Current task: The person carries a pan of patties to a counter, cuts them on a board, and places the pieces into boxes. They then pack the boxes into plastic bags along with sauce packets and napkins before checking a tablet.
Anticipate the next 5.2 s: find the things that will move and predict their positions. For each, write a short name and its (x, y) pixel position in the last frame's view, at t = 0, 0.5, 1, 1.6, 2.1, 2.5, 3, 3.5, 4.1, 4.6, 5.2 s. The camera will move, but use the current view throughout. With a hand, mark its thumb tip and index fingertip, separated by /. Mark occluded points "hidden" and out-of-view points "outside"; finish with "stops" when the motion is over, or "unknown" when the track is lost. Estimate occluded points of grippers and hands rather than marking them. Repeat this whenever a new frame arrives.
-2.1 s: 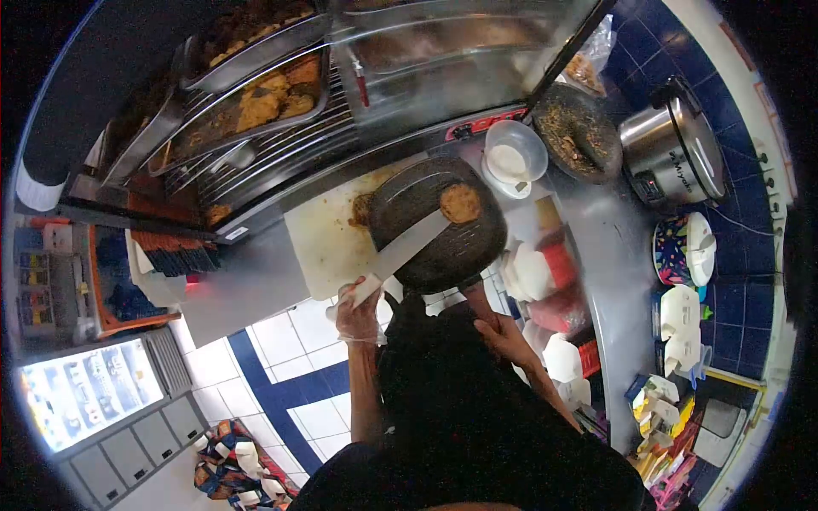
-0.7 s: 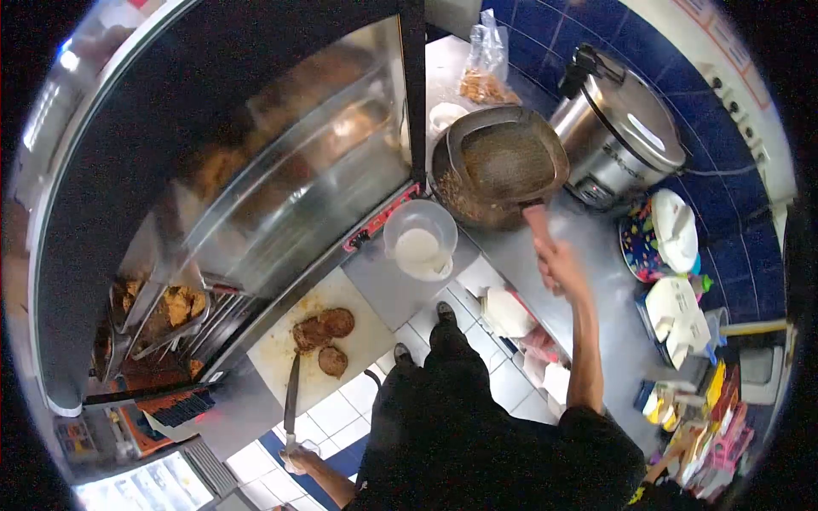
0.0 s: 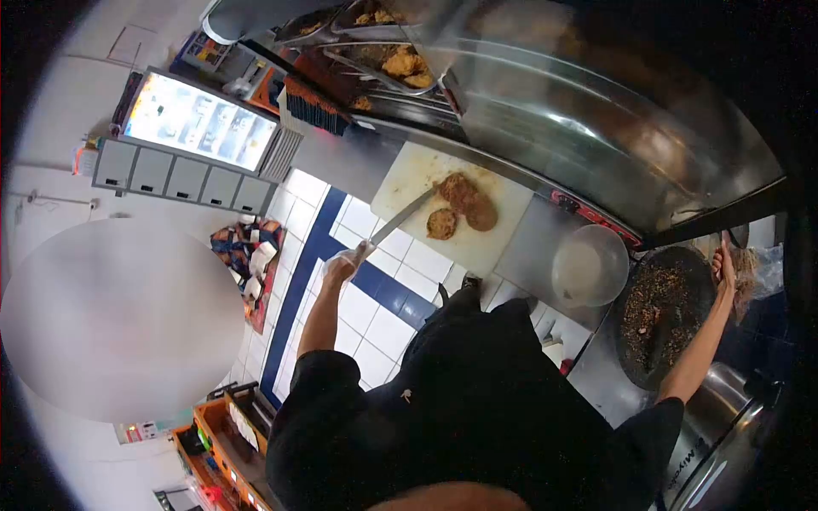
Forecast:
large white-handled knife: (394, 222) (382, 220) (409, 205) (417, 192) (420, 217) (422, 222) (420, 216) (422, 218) (426, 233) (408, 205) (410, 185)
round fried patty: (481, 213) (481, 213) (481, 213) (481, 213) (481, 213) (481, 213) (481, 213) (481, 213) (481, 213) (481, 213) (480, 183)
left hand: (363, 244)/(356, 258) (348, 255)/(343, 258) (366, 225)/(368, 223) (377, 216)/(382, 212) (390, 217)/(397, 217) (388, 223)/(397, 222) (390, 217)/(393, 216) (395, 218)/(392, 218) (397, 231)/(395, 230) (367, 209)/(363, 216) (374, 198)/(373, 205)
right hand: (723, 239)/(721, 252) (744, 254)/(741, 253) (486, 233)/(501, 225) (430, 227)/(459, 211) (469, 173)/(472, 182) (474, 188)/(477, 201) (470, 175)/(469, 190) (474, 180)/(475, 196) (478, 194)/(478, 205) (490, 200)/(499, 194) (469, 179)/(475, 175)

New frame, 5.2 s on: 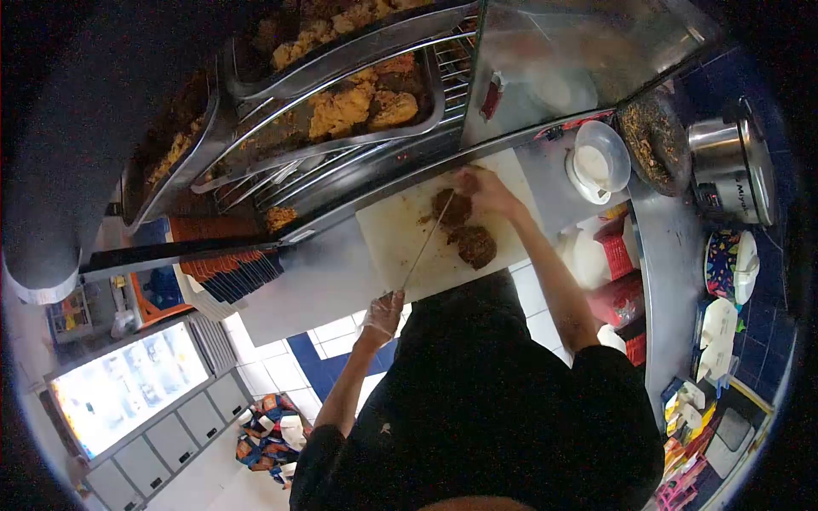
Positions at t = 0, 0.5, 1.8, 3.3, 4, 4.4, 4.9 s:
large white-handled knife: (424, 247) (423, 234) (416, 231) (412, 243) (387, 254) stops
round fried patty: (465, 184) (456, 207) stops
left hand: (401, 294)/(398, 302) (396, 259)/(391, 275) (394, 251)/(385, 266) (380, 290)/(379, 280) (437, 242)/(417, 220) (475, 226)/(454, 193) (468, 217)/(462, 203)
right hand: (463, 188)/(463, 179) (450, 166)/(464, 177) (436, 181)/(447, 186) (575, 197)/(571, 195) (576, 335)/(569, 335) (559, 394)/(553, 393) (539, 387)/(533, 385)

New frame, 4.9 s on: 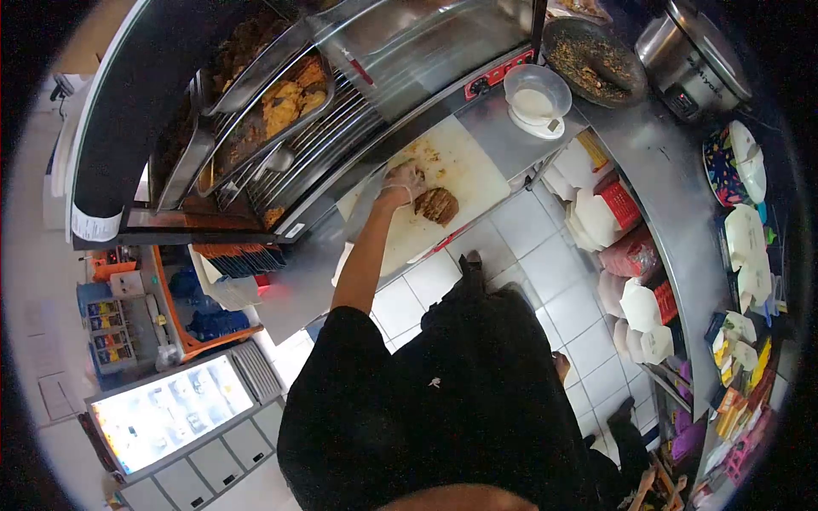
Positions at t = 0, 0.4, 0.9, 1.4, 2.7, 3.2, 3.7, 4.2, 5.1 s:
round fried patty: (437, 206) (437, 206) hidden hidden (435, 201) (413, 189) (604, 152) (749, 298) (743, 294)
round fried patty: (408, 183) (394, 182) (698, 227) (742, 256) hidden (734, 255) stops
round fried patty: (409, 179) (398, 178) (702, 226) (744, 258) hidden (736, 256) stops
left hand: (424, 181)/(418, 172) (402, 163)/(408, 163) (717, 224)/(712, 221) (752, 263)/(752, 254) (453, 204)/(442, 185) (421, 173)/(429, 171) (630, 154)/(628, 150) (754, 313)/(757, 303) (713, 244)/(710, 242)
right hand: (559, 351)/(554, 351) (562, 351)/(558, 349) (550, 369)/(545, 368) (609, 384)/(603, 381) (621, 347)/(617, 347) (590, 371)/(587, 371) (614, 377)/(608, 376) (596, 385)/(591, 380) (719, 288)/(720, 287)

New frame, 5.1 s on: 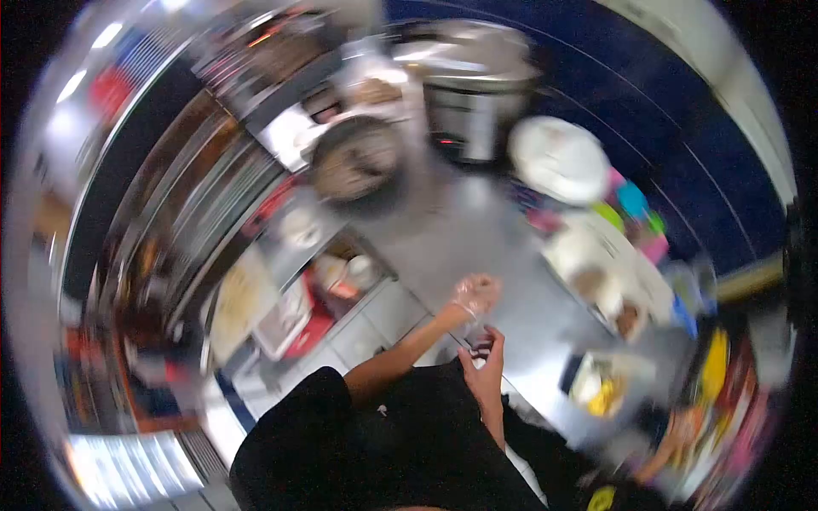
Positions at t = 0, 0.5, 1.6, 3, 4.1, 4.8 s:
left hand: (493, 289)/(494, 288) (275, 355)/(272, 345) (205, 349)/(200, 339) (215, 362)/(223, 361) outside outside
right hand: (469, 344)/(480, 341) (275, 335)/(273, 332) (232, 321)/(231, 316) (133, 326)/(125, 307) outside outside

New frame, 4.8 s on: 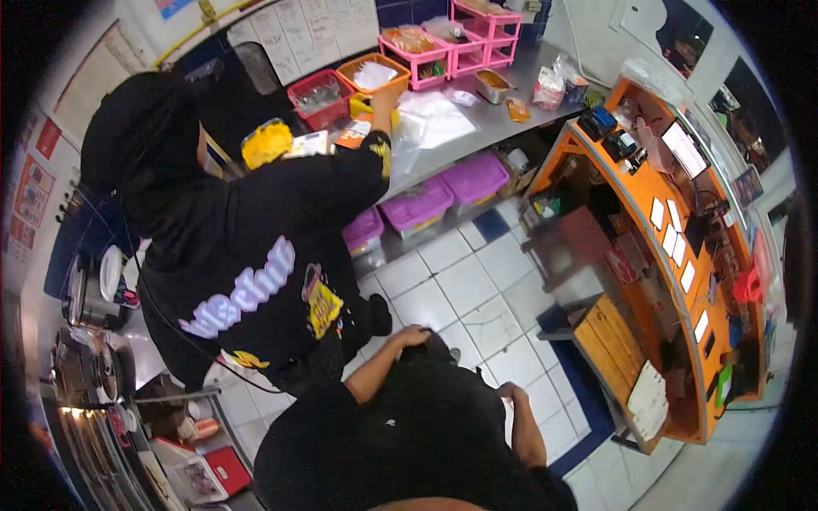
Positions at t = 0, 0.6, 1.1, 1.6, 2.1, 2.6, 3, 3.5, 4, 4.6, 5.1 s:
clear plastic bag: (437, 121) (437, 121) (436, 118) (431, 126) (414, 120) (450, 114) (453, 102) (450, 126) (451, 134) (466, 135) (460, 114)
left hand: (429, 334)/(423, 334) (440, 136)/(426, 130) (440, 119)/(429, 114) (438, 137)/(430, 139) (424, 118)/(422, 122) (455, 98)/(441, 93) (452, 79)/(438, 74) (437, 92)/(442, 97) (433, 105)/(438, 109) (457, 99)/(453, 105) (462, 84)/(457, 79)
right hand: (493, 387)/(498, 388) (545, 294)/(542, 297) (505, 143)/(502, 150) (432, 125)/(430, 130) (433, 90)/(427, 94) (446, 94)/(445, 98) (459, 75)/(450, 82) (441, 93)/(437, 92) (439, 99)/(439, 104) (461, 114)/(463, 114) (474, 102)/(474, 94)

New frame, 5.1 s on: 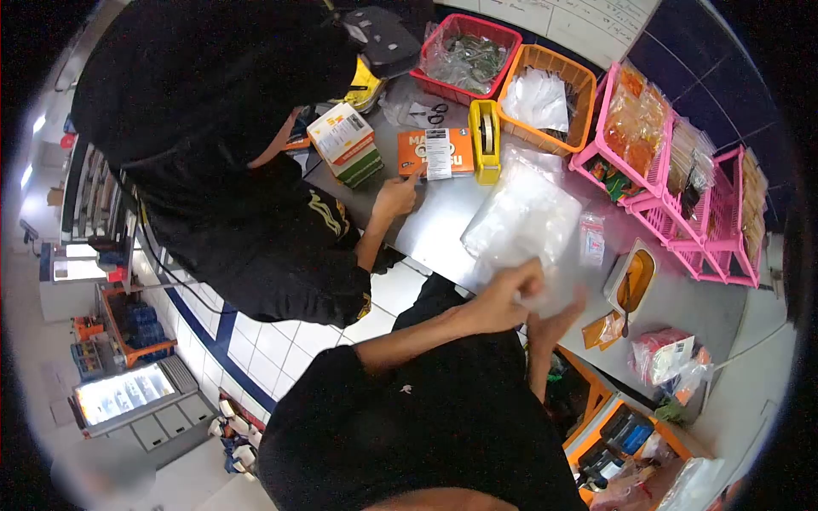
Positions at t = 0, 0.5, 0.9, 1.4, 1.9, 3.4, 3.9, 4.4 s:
clear plastic bag: (537, 275) (574, 277) (559, 288) (560, 303) (588, 325) (471, 318) (484, 333) (517, 303)
small white labelled food box: (340, 132) (340, 132) (340, 132) (340, 132) hidden (331, 135) (407, 220) (409, 214)
left hand: (526, 301)/(526, 292) (533, 246)/(540, 227) (525, 290)/(525, 292) (499, 309)/(511, 300) (559, 322)/(558, 304) (361, 163)/(347, 137) (404, 242)/(402, 207) (369, 133)/(329, 133)
right hand: (554, 297)/(570, 288) (647, 287)/(651, 285) (556, 328)/(561, 316) (568, 344)/(565, 348) (652, 329)/(646, 330) (556, 345)/(578, 325) (575, 364)/(593, 349) (591, 349)/(606, 332)

